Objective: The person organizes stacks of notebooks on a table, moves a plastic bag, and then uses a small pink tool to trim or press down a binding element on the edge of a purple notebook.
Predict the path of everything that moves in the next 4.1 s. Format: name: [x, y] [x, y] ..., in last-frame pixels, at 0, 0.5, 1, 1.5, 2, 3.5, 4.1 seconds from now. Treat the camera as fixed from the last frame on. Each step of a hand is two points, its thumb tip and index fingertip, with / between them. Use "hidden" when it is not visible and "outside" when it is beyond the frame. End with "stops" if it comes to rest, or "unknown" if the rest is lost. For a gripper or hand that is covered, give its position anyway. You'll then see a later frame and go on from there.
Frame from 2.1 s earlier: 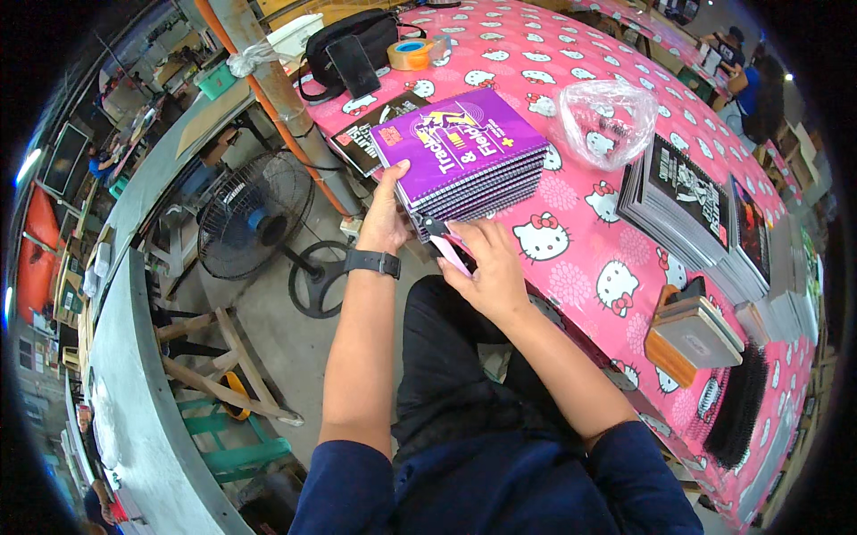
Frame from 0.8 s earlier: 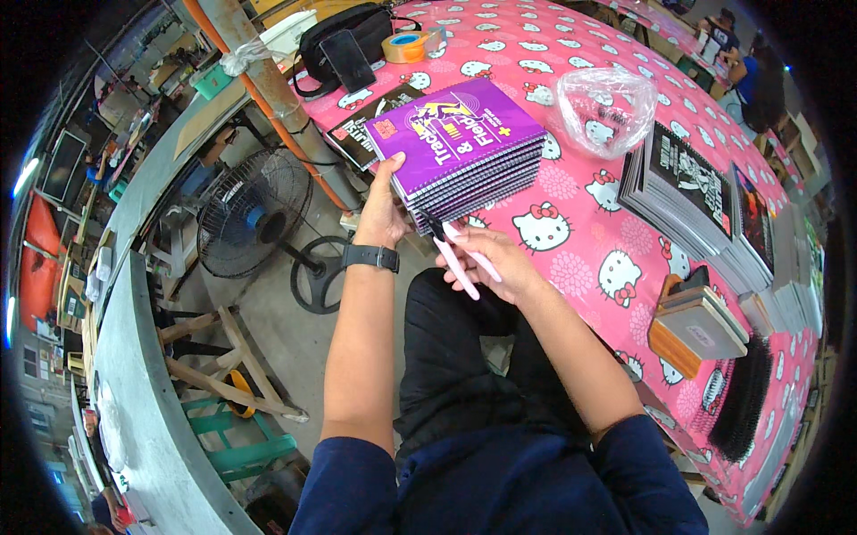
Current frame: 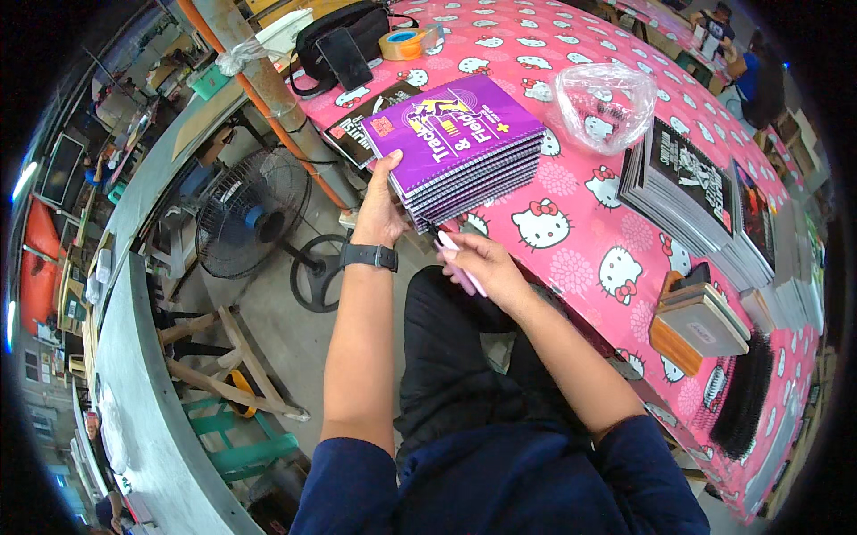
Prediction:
right hand: [446, 254]/[443, 240] [453, 248]/[446, 242] [447, 270]/[455, 236] [446, 274]/[456, 239] stops

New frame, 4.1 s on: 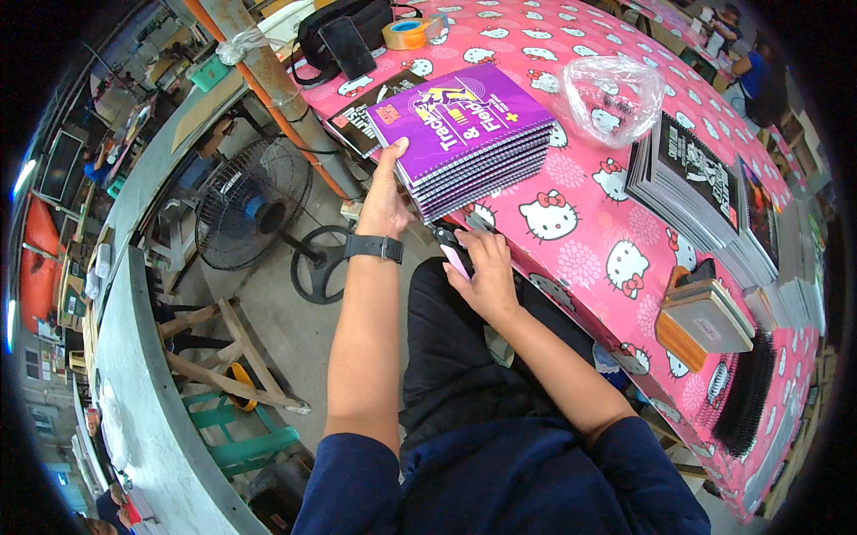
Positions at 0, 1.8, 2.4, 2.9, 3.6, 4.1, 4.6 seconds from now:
stack of purple spiral notebooks: [463, 127] [505, 150] [503, 160] [523, 169] [487, 148] [490, 141] [482, 142]
pink-handled cutting pliers: [454, 251] [618, 223] [634, 228] stops
left hand: [396, 140]/[418, 149] [470, 200]/[472, 196] [446, 82]/[471, 100] [398, 150]/[428, 174] [373, 147]/[394, 134] [380, 132]/[411, 124] [373, 112]/[410, 107]
right hand: [452, 268]/[462, 233] [606, 245]/[620, 215] [513, 267]/[518, 253] [610, 205]/[589, 210] [591, 149]/[560, 151] [590, 138]/[576, 137] [494, 204]/[533, 187]

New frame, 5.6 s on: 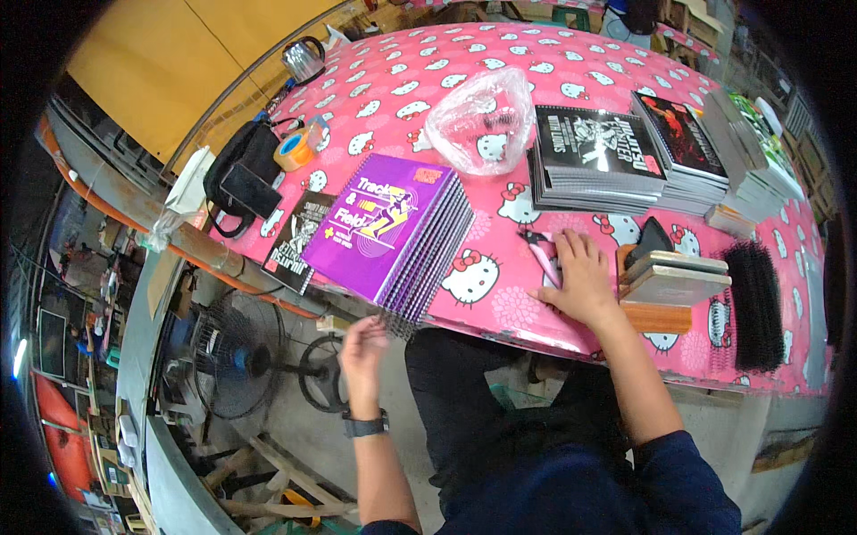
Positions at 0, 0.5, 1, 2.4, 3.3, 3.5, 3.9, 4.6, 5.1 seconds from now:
pink-handled cutting pliers: [545, 250] [557, 255] [476, 303] [425, 309] [433, 313] [436, 310] [437, 314] [443, 312] [448, 311]
left hand: [375, 327]/[369, 316] [409, 298]/[390, 317] [397, 314]/[383, 310] [382, 312]/[372, 303] [364, 310]/[375, 306] stops
right hand: [542, 286]/[562, 232] [564, 261]/[549, 258] [480, 315]/[475, 278] [444, 317]/[449, 287] [448, 323]/[456, 300] [452, 319]/[458, 295] [451, 322]/[460, 305] [459, 324]/[463, 292] [459, 324]/[464, 298]

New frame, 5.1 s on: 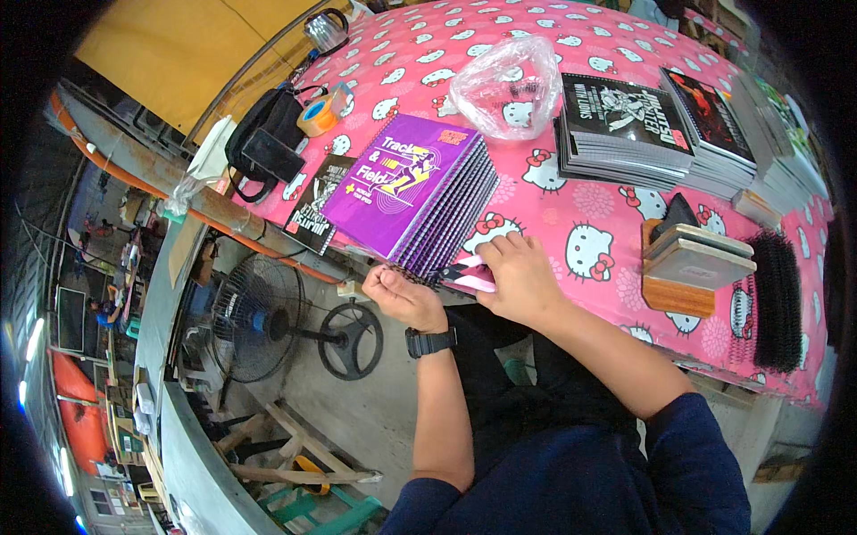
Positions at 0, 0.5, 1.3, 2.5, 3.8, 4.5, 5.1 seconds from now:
pink-handled cutting pliers: [466, 274] [459, 279] [407, 212] [566, 234] [479, 273] stops
left hand: [380, 273]/[389, 270] [384, 275]/[391, 272] [373, 267]/[385, 272] [463, 117]/[459, 106] [436, 288]/[427, 279] stops
right hand: [477, 290]/[483, 264] [472, 292]/[482, 271] [410, 228]/[415, 188] [534, 249]/[542, 229] [493, 287]/[495, 260] [490, 287]/[498, 269] [486, 287]/[496, 267]

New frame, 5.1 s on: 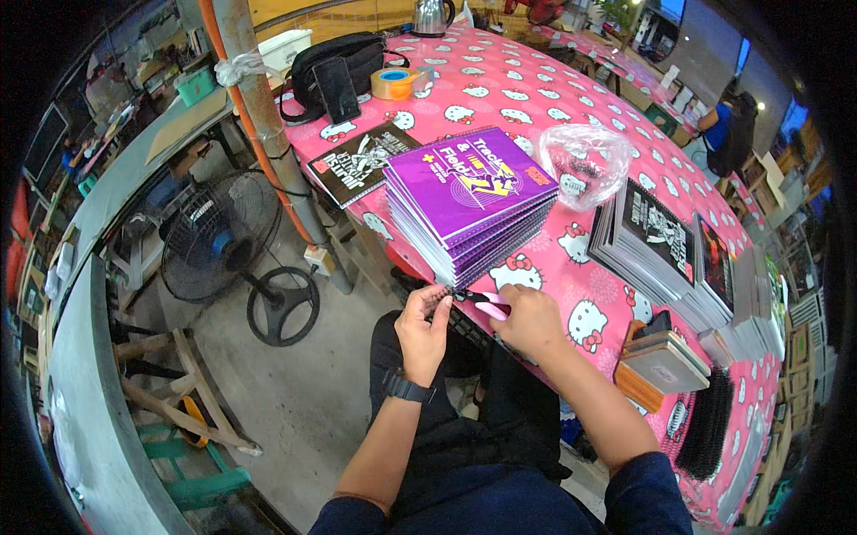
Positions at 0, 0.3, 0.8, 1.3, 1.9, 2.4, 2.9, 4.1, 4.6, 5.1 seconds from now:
pink-handled cutting pliers: [487, 304] [491, 302] [496, 303] [493, 300] [486, 302] [485, 310] [564, 317] [588, 335] [594, 352] [449, 300]
left hand: [448, 298]/[441, 288] [441, 298]/[432, 289] [450, 301]/[441, 293] [445, 299]/[435, 291] [439, 298]/[432, 291] [429, 298]/[420, 289] [589, 174]/[590, 146] [410, 216]/[425, 231] [426, 212]/[428, 233] [395, 213]/[406, 227]
right hand: [490, 316]/[506, 302] [494, 316]/[509, 307] [501, 316]/[511, 294] [496, 316]/[513, 303] [490, 314]/[509, 296] [494, 322]/[508, 310] [552, 328]/[565, 310] [569, 348]/[570, 327] [606, 344]/[580, 331] [448, 317]/[461, 280]

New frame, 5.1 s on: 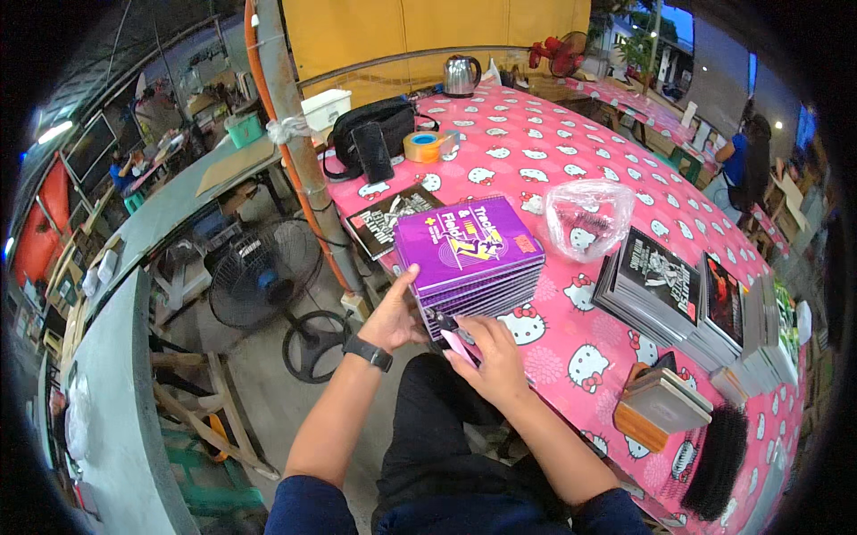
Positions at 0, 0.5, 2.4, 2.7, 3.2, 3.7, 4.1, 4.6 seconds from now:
pink-handled cutting pliers: [455, 338] [460, 344] [460, 361] [455, 354] [455, 358] [459, 358] [454, 361] [459, 370]
right hand: [455, 354]/[466, 322] [452, 336]/[456, 316] [458, 350]/[448, 347] [452, 364]/[463, 338] [450, 371]/[462, 343] [453, 369]/[457, 352] [450, 373]/[462, 346] [454, 366]/[450, 356]

